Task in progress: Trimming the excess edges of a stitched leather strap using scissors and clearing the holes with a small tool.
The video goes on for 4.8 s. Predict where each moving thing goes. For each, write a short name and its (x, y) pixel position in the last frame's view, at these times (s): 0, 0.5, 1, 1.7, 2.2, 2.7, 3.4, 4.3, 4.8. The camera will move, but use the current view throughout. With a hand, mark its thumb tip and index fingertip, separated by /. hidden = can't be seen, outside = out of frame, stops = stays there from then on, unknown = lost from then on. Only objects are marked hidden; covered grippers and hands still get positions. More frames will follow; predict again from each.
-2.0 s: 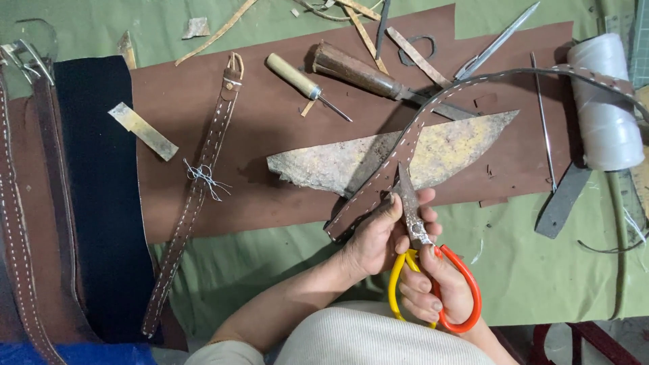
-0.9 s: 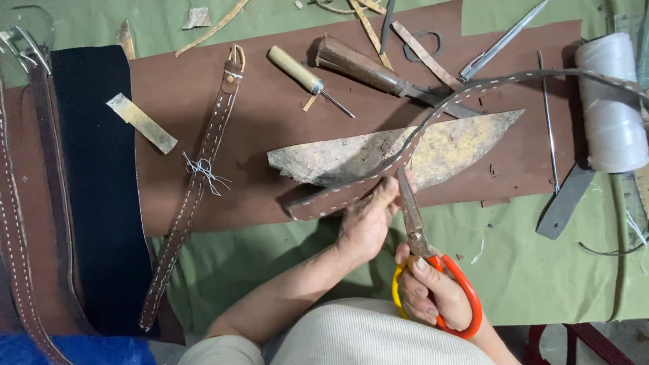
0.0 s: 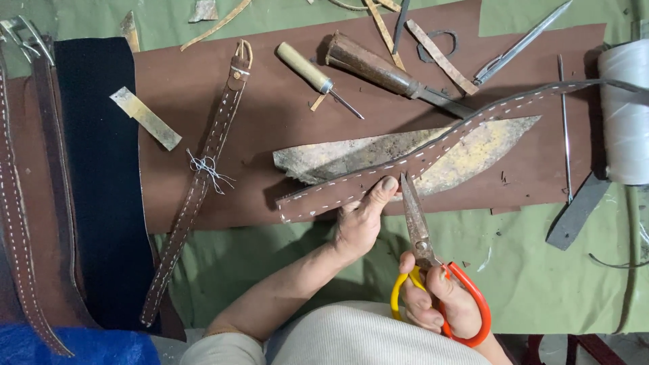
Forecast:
scissors with orange and yellow handles: (427, 260) (426, 254) (427, 259) (435, 254) (455, 269) (444, 268) (444, 261) (441, 260) (430, 264)
long stitched brown leather strap with holes: (487, 115) (486, 98) (486, 98) (473, 100) (451, 114) (452, 119) (452, 115) (460, 106) (462, 102)
left hand: (386, 200)/(393, 182) (399, 197)/(423, 196) (407, 200)/(430, 206) (388, 250)/(389, 250) (405, 170)/(408, 158) (414, 178)/(415, 168) (413, 182)/(412, 171) (407, 182)/(408, 175) (403, 188)/(399, 179)
right hand: (437, 267)/(405, 272) (435, 265)/(407, 270) (428, 268)/(405, 272) (431, 261)/(412, 266) (471, 284)/(424, 265) (421, 280)/(441, 255) (419, 279)/(447, 247) (419, 276)/(442, 244) (407, 271)/(429, 249)

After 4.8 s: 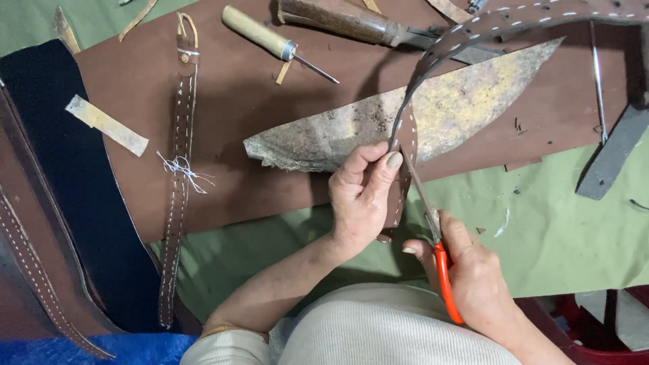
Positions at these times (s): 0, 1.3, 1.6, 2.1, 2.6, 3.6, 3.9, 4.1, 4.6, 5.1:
scissors with orange and yellow handles: (437, 239) (440, 246) (433, 248) (456, 243) (436, 243) (438, 247) (436, 244) (431, 238) (439, 237) (430, 239)
long stitched brown leather strap with holes: (451, 43) (464, 38) (459, 51) (471, 46) (469, 49) (472, 51) (470, 52) (471, 45) (472, 36) (463, 44)
left hand: (394, 160)/(388, 151) (415, 212)/(443, 207) (413, 211)/(436, 208) (369, 210)/(379, 213) (380, 158)/(383, 154) (376, 165)/(381, 156) (370, 158)/(376, 149) (374, 213)/(380, 206) (407, 199)/(442, 186) (407, 189)/(437, 200)
right hand: (412, 250)/(435, 223) (434, 262)/(412, 262) (420, 257)/(405, 258) (498, 239)/(429, 237) (471, 242)/(408, 250) (469, 243)/(412, 259) (466, 245)/(414, 262) (461, 240)/(411, 254) (471, 233)/(417, 250) (431, 242)/(411, 252)

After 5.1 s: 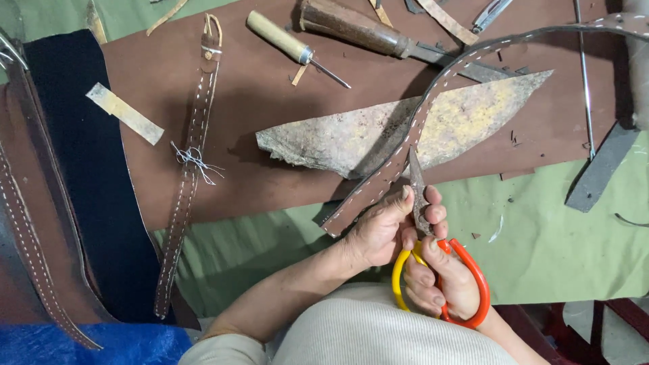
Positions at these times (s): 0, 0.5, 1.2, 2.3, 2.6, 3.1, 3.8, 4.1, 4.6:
scissors with orange and yellow handles: (428, 237) (435, 235) (445, 243) (432, 229) (433, 231) (427, 241) (439, 241) (475, 254) (489, 212)
long stitched brown leather strap with holes: (467, 59) (472, 55) (489, 60) (484, 50) (477, 52) (471, 57) (487, 54) (488, 57) (505, 65)
left hand: (409, 188)/(436, 202) (385, 199)/(383, 192) (396, 167)/(398, 166) (377, 178)/(381, 176) (405, 196)/(430, 177) (412, 193)/(434, 203) (404, 165)/(399, 149) (409, 174)/(409, 156) (416, 185)/(419, 174)
right hand: (429, 240)/(409, 250) (434, 243)/(413, 251) (469, 246)/(420, 257) (441, 229)/(415, 242) (447, 232)/(421, 244) (431, 241)/(410, 251) (438, 252)/(418, 255) (458, 286)/(459, 233) (446, 245)/(497, 184)

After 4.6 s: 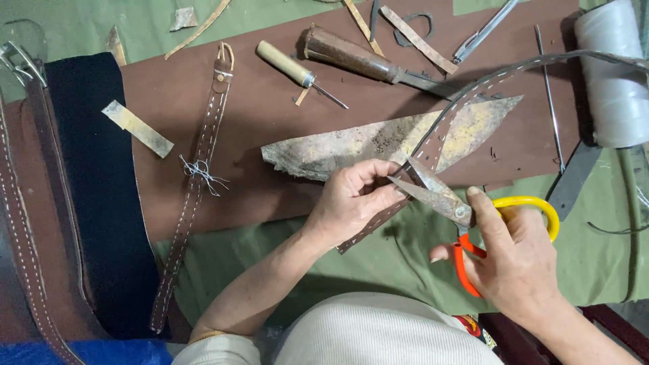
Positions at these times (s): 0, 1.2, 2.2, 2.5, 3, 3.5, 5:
long stitched brown leather strap with holes: (477, 87) (475, 96) (478, 102) (475, 102) (475, 105) (473, 91) (460, 87)
left hand: (405, 191)/(408, 181) (397, 202)/(403, 180) (390, 209)/(395, 186) (392, 206)/(400, 188) (396, 204)/(404, 195) (397, 195)/(405, 176) (399, 201)/(396, 190)
right hand: (435, 249)/(477, 191) (438, 247)/(467, 189) (467, 225)/(468, 188) (465, 223)/(468, 189) (481, 216)/(470, 197) (447, 268)/(473, 210) (445, 222)/(474, 194)

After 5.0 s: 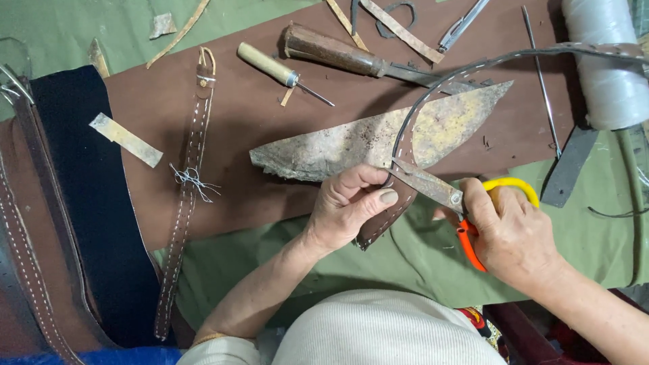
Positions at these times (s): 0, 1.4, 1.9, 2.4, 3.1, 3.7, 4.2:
scissors with orange and yellow handles: (462, 202) (466, 204) (465, 198) (467, 196) (562, 200) outside outside
long stitched brown leather strap with holes: (451, 76) (435, 88) (435, 88) (435, 88) (518, 71) (525, 141) (526, 166)
right hand: (442, 216)/(470, 185) (460, 231)/(464, 201) (457, 230)/(468, 196) (457, 228)/(468, 195) (528, 212)/(571, 190) (648, 179)/(638, 161) outside

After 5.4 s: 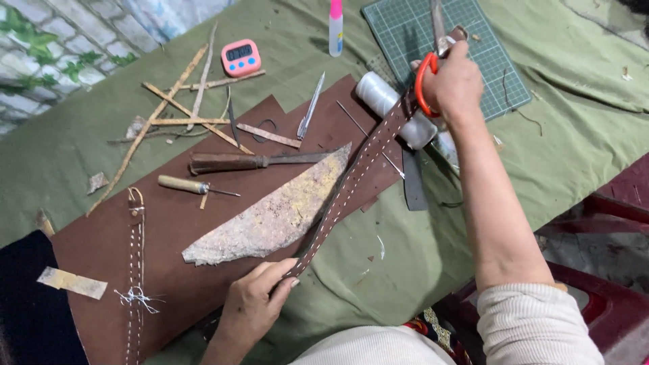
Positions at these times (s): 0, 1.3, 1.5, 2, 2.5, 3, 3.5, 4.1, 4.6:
scissors with orange and yellow handles: (440, 49) (484, 158) (353, 207) (330, 197) (322, 230) (341, 304) (336, 305) (332, 302) (327, 300)
long stitched brown leather strap with holes: (370, 152) (376, 159) (358, 158) (331, 168) (314, 172) (308, 174) (305, 174) stops
left hand: (293, 279)/(295, 260) (281, 248)/(291, 231) (281, 248)/(285, 221) (287, 264)/(279, 230) (267, 287)/(268, 263) (257, 293)/(255, 257) (254, 298)/(256, 257) (255, 284)/(249, 253) (258, 287)/(258, 263)
right hand: (413, 59)/(448, 63) (473, 141)/(485, 149) (341, 224)/(341, 209) (310, 218)/(319, 193) (319, 243)/(319, 237) (351, 309)/(338, 319) (338, 309)/(335, 320) (342, 304)/(331, 319) (339, 301)/(326, 315)

